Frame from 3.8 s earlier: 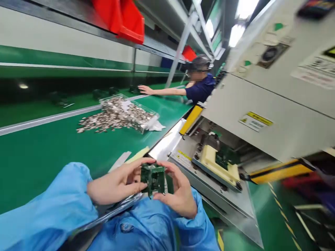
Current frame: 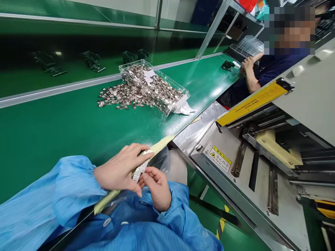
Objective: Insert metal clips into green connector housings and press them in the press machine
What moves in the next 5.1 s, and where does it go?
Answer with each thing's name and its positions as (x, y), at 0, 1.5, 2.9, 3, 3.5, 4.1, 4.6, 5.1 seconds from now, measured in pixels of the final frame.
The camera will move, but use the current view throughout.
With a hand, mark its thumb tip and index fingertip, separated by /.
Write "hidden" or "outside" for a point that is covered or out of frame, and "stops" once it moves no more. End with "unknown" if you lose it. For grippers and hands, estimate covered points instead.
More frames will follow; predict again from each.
strip of small silver magnets: (141, 166) (140, 165) (139, 165) (138, 164) (118, 141) stops
tiny silver magnet: hidden hidden hidden hidden hidden (134, 195) (101, 189) (70, 184)
tiny silver magnet: hidden hidden hidden hidden hidden (128, 200) (77, 192) (24, 184)
left hand: (144, 194)/(156, 155) (141, 191)/(150, 166) (141, 191)/(147, 168) (140, 190)/(147, 167) (126, 186)/(134, 165) (126, 202)/(133, 203) (127, 206)/(119, 220) (125, 203)/(120, 215)
right hand: (142, 174)/(139, 173) (141, 173)/(143, 174) (138, 172)/(140, 177) (139, 173)/(140, 178) (134, 184)/(131, 187) (132, 205)/(133, 192) (121, 220)/(118, 202) (114, 208)/(117, 203)

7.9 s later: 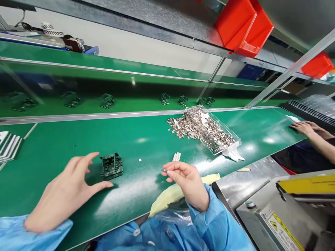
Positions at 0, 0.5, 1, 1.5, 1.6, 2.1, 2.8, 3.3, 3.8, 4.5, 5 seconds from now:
green connector housing: (111, 166) (122, 170) (151, 186) (150, 186) (150, 187) (145, 191) (143, 193) (137, 192) (113, 160) (124, 171) (141, 178)
tiny silver magnet: (140, 160) (140, 160) (140, 160) (140, 160) (140, 160) (140, 160) (140, 160) (140, 160) (141, 160) (138, 179) hidden
small metal clip: (164, 171) (164, 189) (158, 189) (153, 186) hidden hidden hidden hidden hidden hidden hidden
left hand: (109, 179)/(101, 152) (124, 182)/(122, 161) (151, 198)/(150, 176) (149, 192)/(149, 177) (148, 191)/(148, 178) (148, 193)/(146, 180) (143, 193)/(143, 181) (137, 192)/(139, 180) (118, 165)/(113, 158) (125, 173)/(124, 163) (139, 183)/(140, 170)
right hand: (167, 172)/(167, 171) (163, 191)/(165, 188) (158, 190)/(164, 183) (156, 188)/(163, 191) (155, 188)/(161, 192) (148, 190)/(156, 188) (146, 190)/(152, 191) (140, 190)/(148, 192) (142, 159)/(140, 159) (138, 180)/(137, 181) (148, 182)/(143, 181)

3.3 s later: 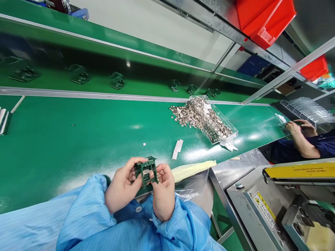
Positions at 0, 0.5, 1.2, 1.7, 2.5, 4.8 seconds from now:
green connector housing: hidden hidden hidden hidden outside (254, 220)
green connector housing: (147, 173) (120, 143) (133, 154) (150, 161) (176, 180) outside
tiny silver magnet: (144, 144) (145, 144) (145, 162) hidden hidden hidden
left hand: (146, 173)/(146, 163) (127, 148)/(119, 140) (135, 156)/(131, 146) (148, 165)/(147, 154) (173, 181)/(172, 167) (250, 235)/(251, 208)
right hand: (150, 171)/(156, 173) (146, 144)/(144, 143) (147, 163)/(146, 164) (156, 165)/(151, 163) (179, 179)/(183, 169) unknown

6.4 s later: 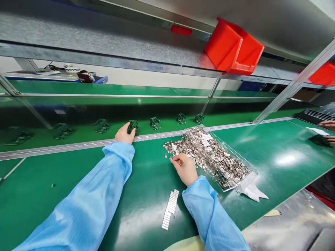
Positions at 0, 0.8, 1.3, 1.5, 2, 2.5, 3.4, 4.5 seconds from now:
green connector housing: (133, 128) (124, 209) (127, 243) (126, 245) (119, 244) (0, 207) (51, 197) (115, 219)
tiny silver magnet: (53, 185) (53, 185) (53, 185) (53, 185) (53, 185) (53, 185) (63, 200) hidden
small metal clip: (171, 158) outside hidden hidden hidden hidden hidden hidden
left hand: (134, 129)/(130, 124) (121, 234)/(124, 202) outside/(116, 234) outside/(116, 237) outside/(111, 235) outside (28, 208)/(31, 197) (99, 241)/(101, 215)
right hand: (174, 160)/(173, 161) outside outside outside outside (57, 198)/(57, 195) (52, 200)/(64, 201) (105, 230)/(109, 230)

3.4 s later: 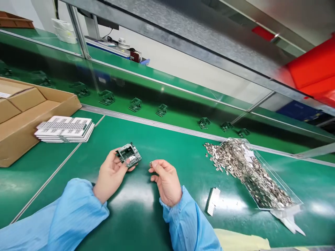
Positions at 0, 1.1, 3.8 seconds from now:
green connector housing: (129, 155) (180, 198) hidden
left hand: (135, 160)/(127, 152) (184, 206)/(177, 186) (217, 144)/(208, 130)
right hand: (153, 162)/(153, 165) (184, 199)/(184, 200) outside

